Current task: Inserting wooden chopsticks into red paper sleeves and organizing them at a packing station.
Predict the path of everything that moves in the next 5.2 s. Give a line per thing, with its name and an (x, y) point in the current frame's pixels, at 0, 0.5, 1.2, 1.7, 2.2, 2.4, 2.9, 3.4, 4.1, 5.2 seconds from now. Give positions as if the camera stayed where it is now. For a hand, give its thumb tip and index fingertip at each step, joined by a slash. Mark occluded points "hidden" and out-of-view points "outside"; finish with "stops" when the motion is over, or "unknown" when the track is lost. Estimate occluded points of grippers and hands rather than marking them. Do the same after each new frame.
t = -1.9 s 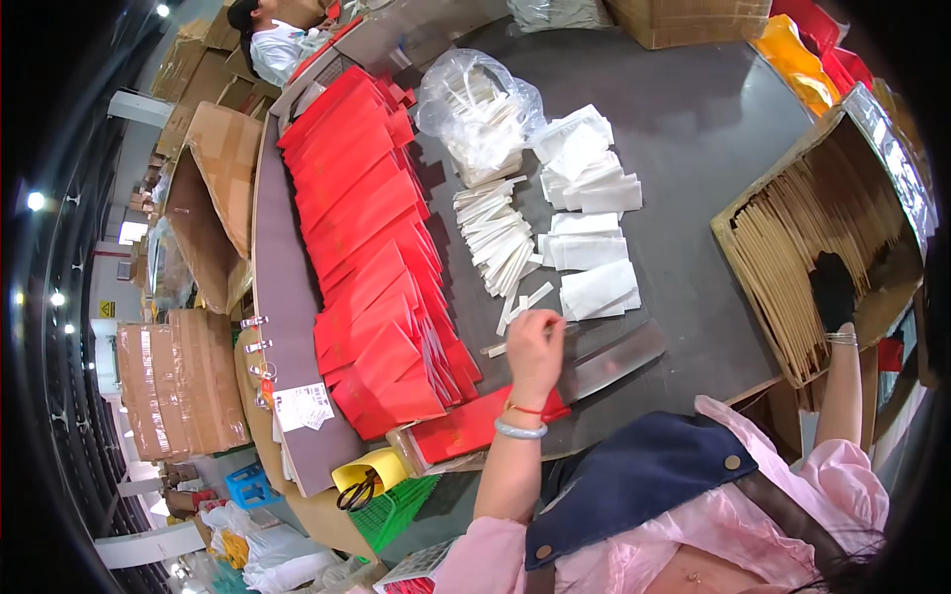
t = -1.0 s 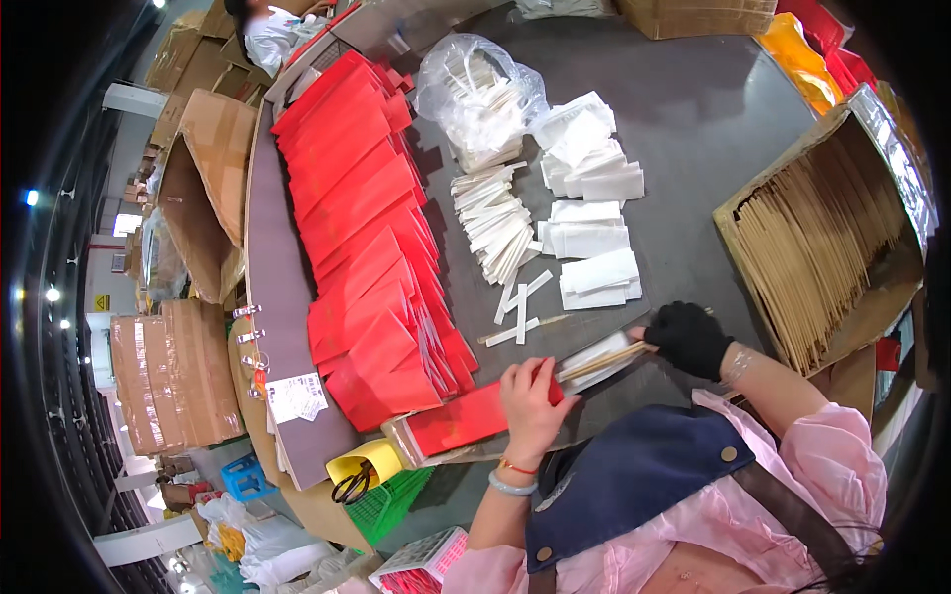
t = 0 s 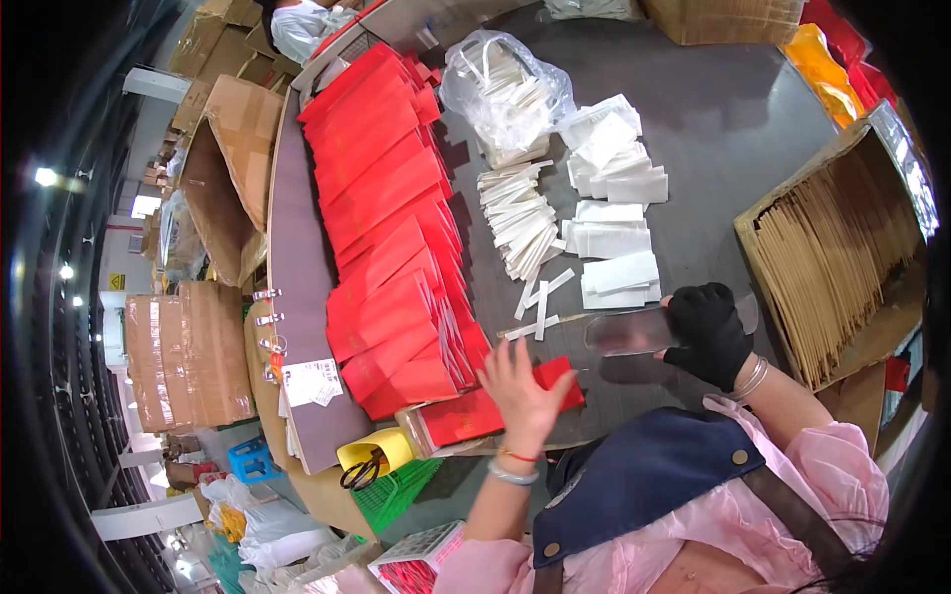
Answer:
metal guide scoop: (661, 327) (633, 347) (631, 347) (631, 347) (631, 347) (660, 314) (663, 315) (642, 350) (628, 352) (628, 352)
red paper sleeve: (490, 405) (494, 401) (485, 410) (493, 405) (506, 402) (508, 398) (394, 301) hidden hidden hidden
red paper sleeve: hidden hidden hidden hidden hidden hidden (513, 398) (491, 405) (481, 408) (501, 400)
folded white napkin: (620, 273) (620, 273) (624, 274) (626, 349) (622, 350) hidden hidden hidden hidden hidden
folded white napkin: hidden hidden hidden hidden hidden hidden (615, 272) (615, 272) (619, 269) (619, 357)
left hand: (558, 370)/(513, 340) (573, 363)/(531, 336) (601, 288)/(591, 271) (603, 376)/(600, 342) (598, 387)/(581, 343) (601, 377)/(591, 332) (491, 336)/(478, 309) (575, 375)/(524, 345) (600, 279)/(595, 264) (587, 396)/(570, 354)
right hand: (665, 354)/(669, 307) (604, 395)/(597, 348) (832, 289)/(836, 271) (846, 278)/(850, 263) (653, 337)/(652, 332) (624, 356)/(624, 337) (667, 345)/(677, 297) (616, 394)/(616, 345) (830, 291)/(835, 281) (651, 349)/(638, 341)

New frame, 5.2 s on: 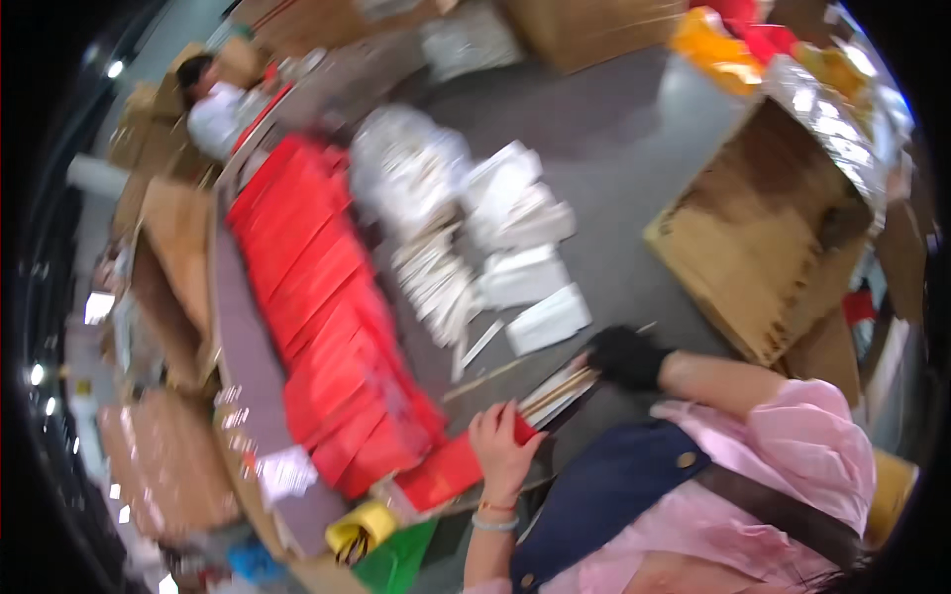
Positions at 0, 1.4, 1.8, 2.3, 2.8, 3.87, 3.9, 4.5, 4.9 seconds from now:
metal guide scoop: (565, 391) (584, 373) (568, 388) stops
red paper sleeve: hidden (452, 471) (452, 470) (477, 457) stops
pair of wooden chopsticks: hidden hidden hidden hidden hidden (725, 256) (726, 257) (745, 256) (860, 369)
folded white napkin: hidden (537, 327) (537, 327) (537, 327) (537, 327) (532, 331) (533, 331) (525, 334) (513, 346)
left hand: (537, 439)/(509, 407) (524, 423)/(466, 411) (524, 424)/(468, 407) (467, 363)/(462, 364) (482, 373)/(479, 372) (515, 357)/(497, 338) (514, 357)/(496, 338) (506, 361)/(486, 348) (496, 361)/(485, 358)
right hand: (585, 380)/(570, 377) (592, 404)/(575, 361) (564, 424)/(544, 388) (743, 274)/(752, 264) (746, 271)/(750, 263) (756, 305)/(757, 301) (755, 307)/(756, 302) (771, 313)/(773, 308) (834, 385)/(829, 398)

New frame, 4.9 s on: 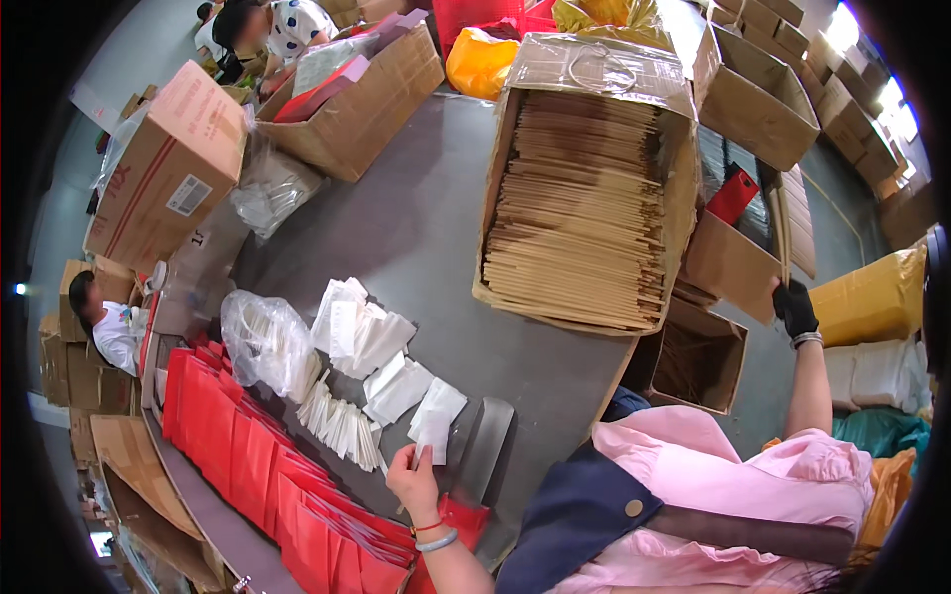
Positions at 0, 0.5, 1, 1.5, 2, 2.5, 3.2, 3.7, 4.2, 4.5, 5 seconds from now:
metal guide scoop: (483, 450) (483, 450) (483, 450) (483, 450) (483, 450) (480, 422) (485, 408) (495, 406) (477, 415) (483, 445) (479, 466)
pile of red sleeves: (270, 475) (270, 475) (270, 475) (270, 475) (270, 475) (270, 475) (273, 487) (241, 450) (255, 473) (278, 490) (278, 490)
red paper sleeve: (458, 532) (458, 532) (458, 532) (458, 532) (451, 555) (453, 546) (329, 530) hidden hidden hidden hidden
pair of wooden chopsticks: (785, 252) (503, 334) (470, 350) (474, 358) (498, 447) hidden hidden hidden hidden hidden hidden
folded white napkin: (431, 431) (436, 443) (456, 453) (472, 454) (493, 456) hidden hidden hidden hidden hidden hidden
white wrapped toothpick: hidden (417, 455) (421, 462) (453, 452) hidden hidden hidden hidden hidden hidden hidden
left hand: (426, 449)/(417, 450) (427, 456)/(422, 451) (433, 461)/(437, 460) (452, 465)/(450, 459) (495, 500)/(455, 489) (492, 482)/(460, 461) (405, 525)/(330, 537) (309, 449)/(247, 456) (357, 505)/(323, 493) (482, 488)/(446, 487) (484, 493)/(432, 503)
right hand: (766, 284)/(768, 298) (518, 369)/(514, 372) (511, 370)/(506, 370) (518, 372)/(512, 371) (525, 404)/(506, 407) (500, 471)/(472, 460) (526, 401)/(494, 371) (536, 401)/(505, 371) (527, 403)/(492, 379) (532, 433)/(497, 408) (529, 461)/(494, 442)

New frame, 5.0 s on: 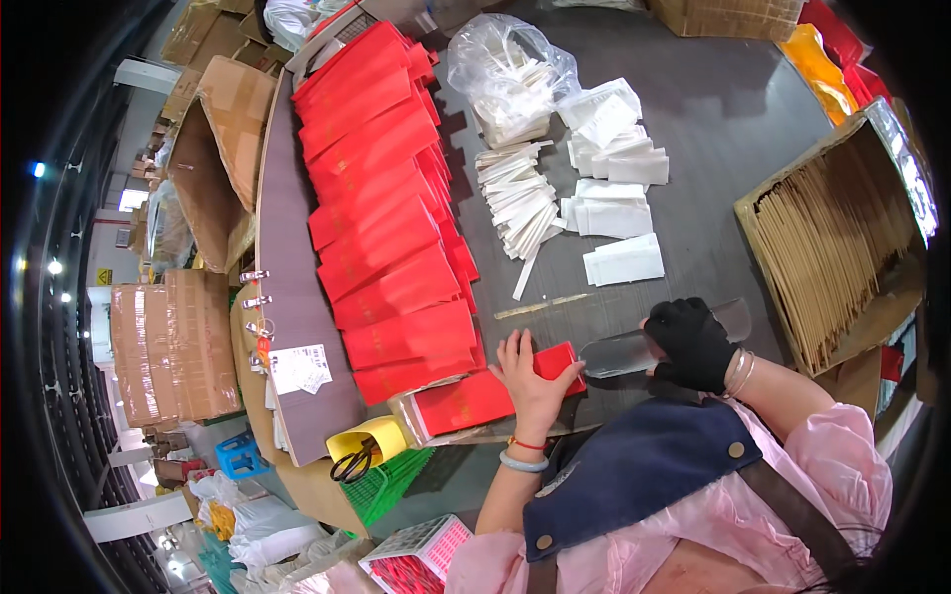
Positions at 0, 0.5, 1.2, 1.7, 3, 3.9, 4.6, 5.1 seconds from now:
metal guide scoop: (654, 342) (650, 333) (650, 333) (650, 333) (650, 333) (669, 324) (632, 337) (632, 337)
red paper sleeve: (490, 394) (515, 390) (515, 390) (508, 389) (505, 389) (402, 333) stops
red paper sleeve: hidden hidden hidden hidden hidden (498, 386) (530, 374) (530, 374)
pair of wooden chopsticks: hidden hidden hidden (658, 299) (641, 327) hidden hidden hidden
folded white napkin: (624, 258) (624, 258) (625, 257) (633, 329) (618, 341) hidden hidden hidden
white wrapped toothpick: (525, 276) (549, 274) (630, 263) (641, 323) hidden hidden hidden hidden
bunch of wrapped toothpicks: hidden hidden hidden hidden hidden (530, 233) (538, 234) (548, 269)
left hand: (581, 365)/(527, 333) (535, 290)/(527, 290) (616, 291)/(607, 273) (612, 349)/(618, 331) (603, 377)/(590, 330) (585, 362)/(525, 328) (551, 280)/(544, 247) (529, 287)/(524, 282)
right hand: (654, 374)/(646, 330) (775, 279)/(786, 254) (835, 279)/(837, 269) (719, 309)/(704, 288) (677, 317)/(675, 312) (675, 355)/(674, 306) (725, 295)/(732, 252) (843, 286)/(849, 272)

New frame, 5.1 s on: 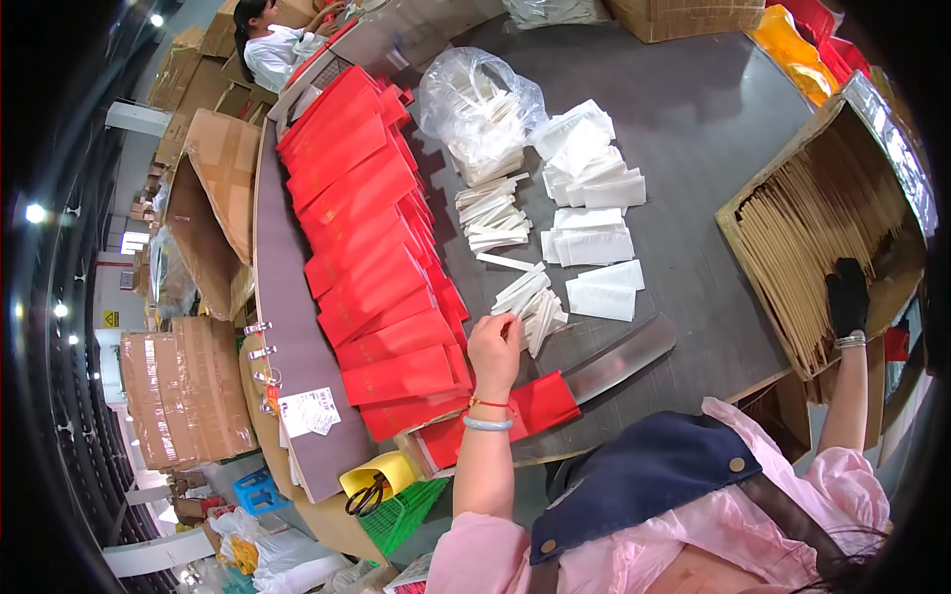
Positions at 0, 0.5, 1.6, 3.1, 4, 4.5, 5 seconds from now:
red paper sleeve: (513, 416) (513, 416) (490, 426) (386, 347) stops
red paper sleeve: hidden hidden hidden (469, 427) (516, 415) stops
folded white napkin: (600, 300) (600, 300) (605, 369) hidden hidden hidden hidden
folded white napkin: hidden hidden hidden (600, 286) (600, 286) (606, 285) (632, 342)
left hand: (515, 323)/(510, 318) (549, 311)/(548, 306) (578, 409)/(557, 369) (575, 388)/(514, 362) (510, 310)/(502, 306) (581, 302)/(574, 289) (609, 363)/(598, 348)
right hand: (834, 274)/(838, 259) (827, 271)/(832, 249) (682, 341)/(666, 332) (623, 398)/(611, 354) (822, 270)/(826, 264) (836, 266)/(842, 252) (716, 310)/(708, 300)

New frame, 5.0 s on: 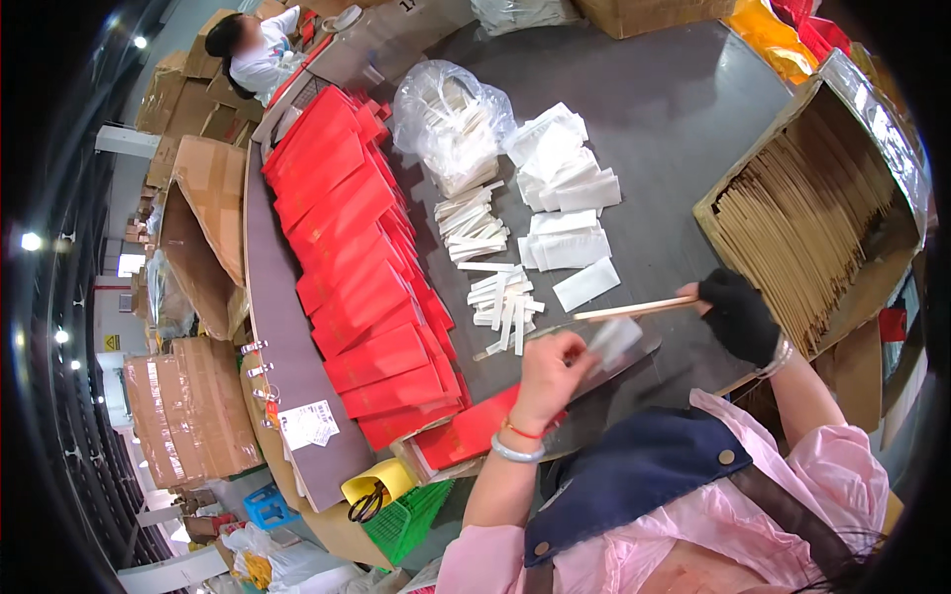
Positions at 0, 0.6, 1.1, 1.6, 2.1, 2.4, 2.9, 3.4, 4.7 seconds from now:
metal guide scoop: (617, 358) (617, 358) (626, 325) (618, 359) (603, 365) (603, 365) (603, 365) (603, 365) (629, 326)
red paper sleeve: (475, 429) (474, 433) (469, 363) (377, 380) (377, 380) (377, 380) (377, 380) (377, 380) hidden
red paper sleeve: hidden hidden (502, 419) (472, 434) (469, 436) (469, 436) (469, 436) (478, 431) (377, 374)
pair of wooden chopsticks: (636, 309) (608, 355) hidden hidden hidden hidden hidden hidden hidden
folded white napkin: (612, 343) (590, 367) hidden hidden hidden hidden hidden hidden hidden
folded white napkin: (585, 284) (585, 284) (585, 284) (585, 284) (585, 284) (586, 284) (595, 344) (599, 362) hidden
left hand: (590, 366)/(578, 351) (581, 398)/(557, 355) (489, 384)/(490, 366) (557, 392)/(496, 369) (509, 339)/(504, 338) (566, 299)/(559, 288) (570, 359)/(566, 353) (581, 387)/(580, 379) (477, 378)/(468, 355)
right hand: (694, 307)/(686, 297) (630, 341)/(630, 334) (643, 357)/(634, 307) (623, 389)/(613, 345) (777, 254)/(784, 234) (808, 257)/(812, 247) (802, 264)/(807, 242) (769, 276)/(762, 264) (642, 355)/(639, 305)

